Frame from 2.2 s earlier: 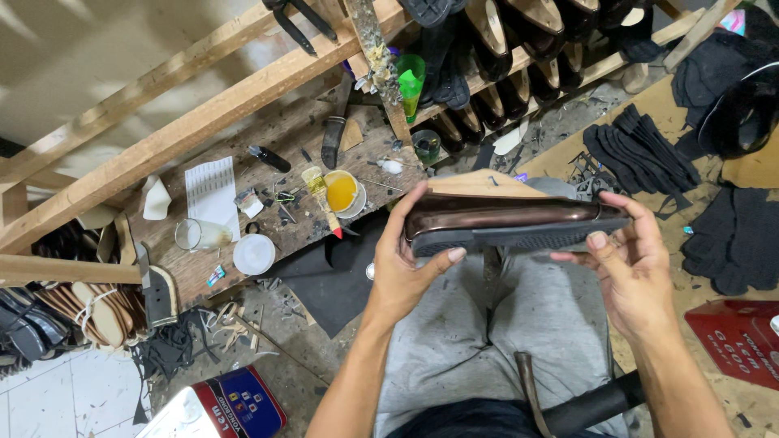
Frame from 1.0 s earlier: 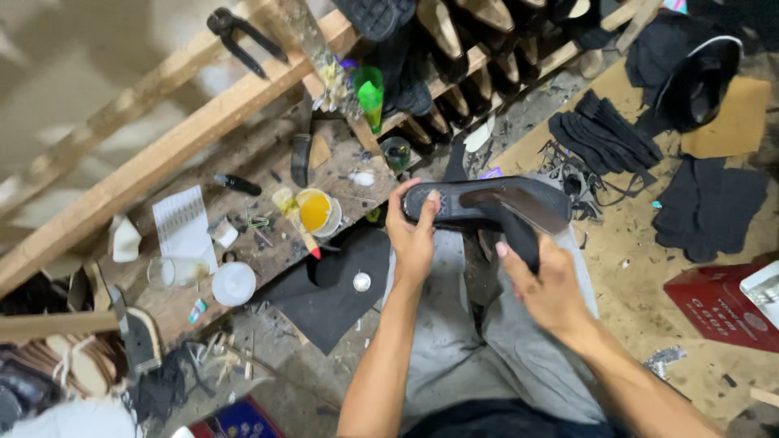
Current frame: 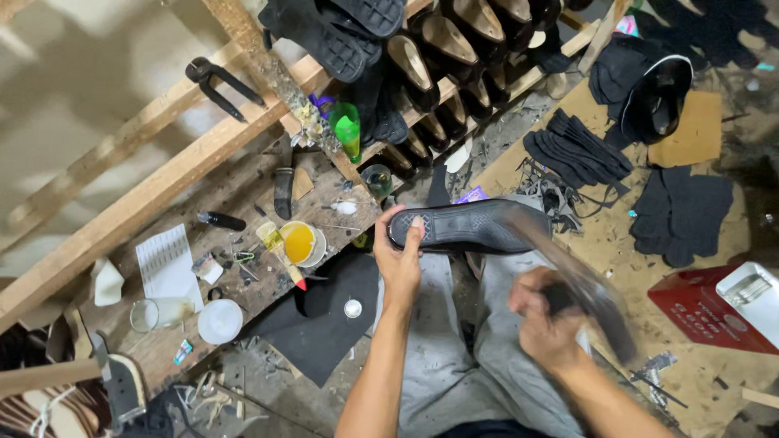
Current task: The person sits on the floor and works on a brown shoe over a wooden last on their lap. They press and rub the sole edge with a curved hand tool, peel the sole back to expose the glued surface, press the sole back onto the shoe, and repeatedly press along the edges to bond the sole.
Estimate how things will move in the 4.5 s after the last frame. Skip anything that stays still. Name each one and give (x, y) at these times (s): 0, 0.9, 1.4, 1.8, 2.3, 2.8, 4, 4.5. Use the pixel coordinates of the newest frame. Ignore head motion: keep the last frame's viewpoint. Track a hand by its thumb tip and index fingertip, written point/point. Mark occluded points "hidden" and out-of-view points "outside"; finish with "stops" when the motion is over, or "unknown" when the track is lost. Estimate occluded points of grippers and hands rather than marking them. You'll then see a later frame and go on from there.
curved metal hammer with black handle: (570, 286) (620, 290) (538, 257) (613, 250) (599, 253) (531, 258) (443, 255) (482, 280)
left hand: (417, 222)/(402, 209) (417, 222)/(404, 207) (417, 221)/(406, 207) (413, 222)/(402, 207) (414, 220)/(402, 205) (417, 220)/(403, 204) (364, 220)/(398, 207) (375, 223)/(397, 212)
right hand: (516, 284)/(521, 280) (567, 284)/(554, 292) (523, 294)/(528, 286) (570, 270)/(563, 285) (577, 288)/(573, 307) (531, 286)/(536, 305) (437, 273)/(448, 277) (480, 308)/(482, 289)

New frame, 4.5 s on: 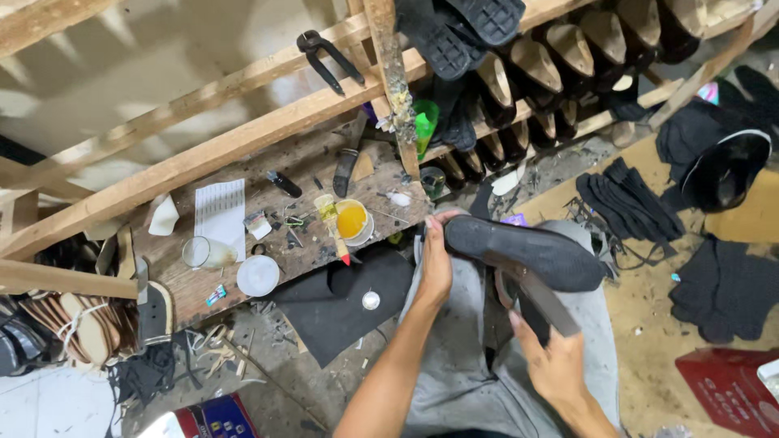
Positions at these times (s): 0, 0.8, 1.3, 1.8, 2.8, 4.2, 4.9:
brown shoe with black sole on wooden last: (523, 252) (507, 268) (524, 278) (538, 257) (543, 279) (495, 336) (497, 337)
curved metal hammer with black handle: (531, 298) (626, 421) stops
left hand: (435, 219)/(457, 214) (517, 306)/(494, 215) (515, 323)/(488, 243) (410, 265)/(420, 235) (426, 248)/(440, 223) (410, 254)/(454, 259) (419, 257)/(459, 259)
right hand: (521, 326)/(526, 308) (515, 338)/(550, 258) (510, 319)/(554, 252) (657, 270)/(623, 234) (601, 327)/(586, 278) (496, 394)/(530, 369) (493, 400)/(531, 370)

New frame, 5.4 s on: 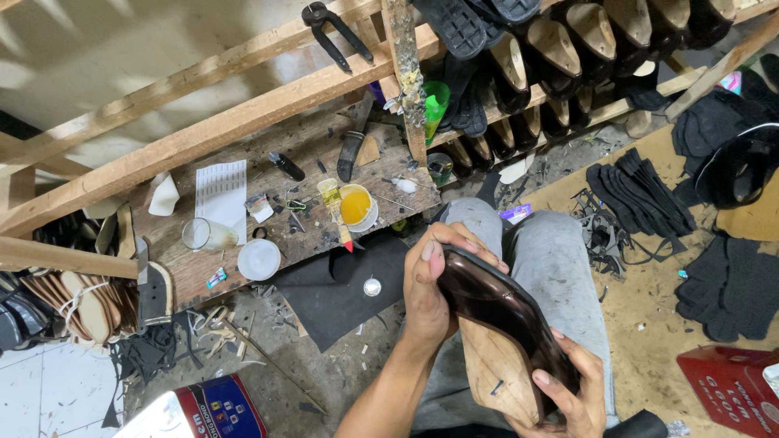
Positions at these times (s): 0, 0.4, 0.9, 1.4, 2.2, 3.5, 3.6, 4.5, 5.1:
brown shoe with black sole on wooden last: (505, 335) (506, 335) (500, 333) (494, 330) (524, 250) (505, 257) (515, 256) (489, 251) (697, 54)
curved metal hammer with black handle: (639, 426) (639, 426) (639, 426) (639, 426) outside (555, 248) (594, 253) hidden hidden
left hand: (428, 249)/(469, 252) (427, 248)/(470, 253) (421, 248)/(462, 252) (414, 232)/(450, 239) (433, 190)/(451, 208) (418, 204)/(443, 223) (423, 203)/(448, 221) (401, 206)/(427, 220) (441, 230)/(452, 225)
right hand: (495, 391)/(538, 368) (496, 389)/(540, 370) (495, 393)/(533, 368) (518, 382)/(515, 362) outside/(587, 397) (535, 288)/(543, 294) (569, 269)/(562, 282) (530, 293)/(541, 251) (726, 155)/(708, 135)

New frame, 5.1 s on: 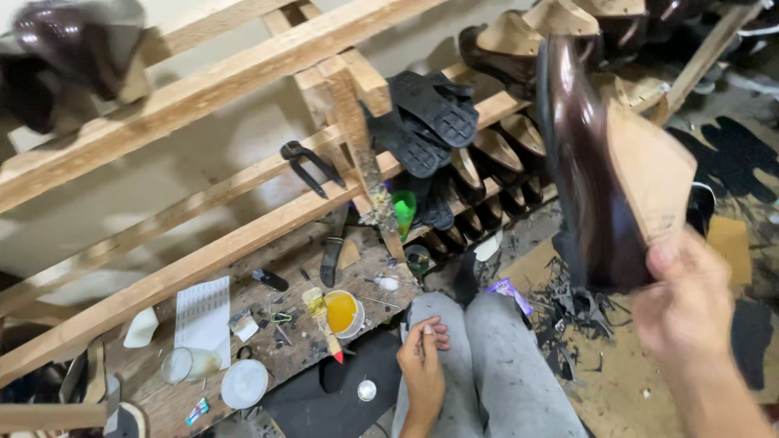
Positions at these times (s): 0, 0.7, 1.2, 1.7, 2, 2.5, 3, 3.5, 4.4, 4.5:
brown soleless shoe on wooden last: (85, 46) (85, 46) (85, 46) (93, 27) (194, 140) (551, 370) (481, 354) (491, 360) (473, 339) (454, 340)
left hand: (430, 329)/(441, 321) (436, 328)/(447, 322) (315, 299)/(316, 282) (122, 1)/outside (175, 229)/(126, 195) outside/(516, 375) (447, 332)/(497, 345) (483, 355)/(517, 350) (476, 345)/(457, 304) (463, 334)/(436, 289)

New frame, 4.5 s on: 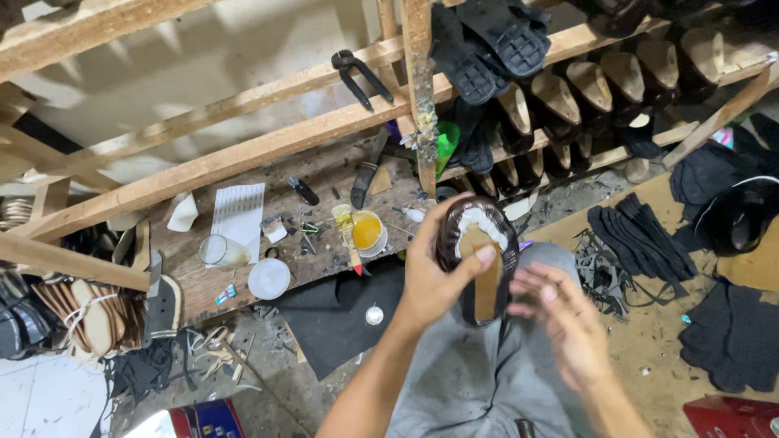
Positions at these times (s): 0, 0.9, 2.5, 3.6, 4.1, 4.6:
brown soleless shoe on wooden last: (478, 258) (433, 253) (472, 259) (435, 248) (448, 249) (442, 263)
left hand: (489, 251)/(472, 206) (394, 210)/(419, 197) (461, 241)/(468, 217) (402, 213)/(410, 208) (432, 212)/(434, 192) (416, 223)/(434, 214)
right hand: (542, 290)/(526, 271) (455, 224)/(448, 217) (496, 237)/(491, 222) unknown

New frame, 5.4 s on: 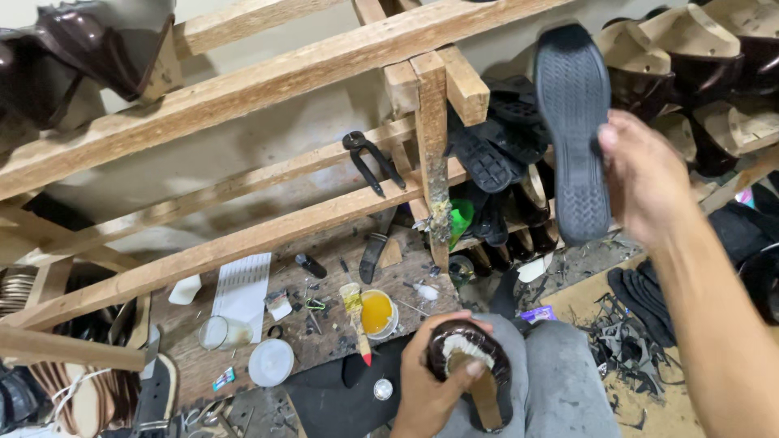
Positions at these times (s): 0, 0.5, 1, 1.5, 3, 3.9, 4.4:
brown soleless shoe on wooden last: (472, 371) (491, 395) (510, 391) (492, 390) (500, 413) (474, 422) (466, 423)
black rubber sole: (575, 134) (606, 385) outside outside outside outside outside
left hand: (476, 352)/(467, 319) (489, 362)/(484, 339) (499, 381)/(504, 332) (517, 404)/(503, 352) (524, 431)/(508, 374) outside/(480, 400) (450, 407)/(444, 374)
right hand: (598, 141)/(587, 128) (624, 396)/(607, 366) (553, 429)/(540, 415) (535, 425)/(530, 424) outside/(523, 436) outside outside

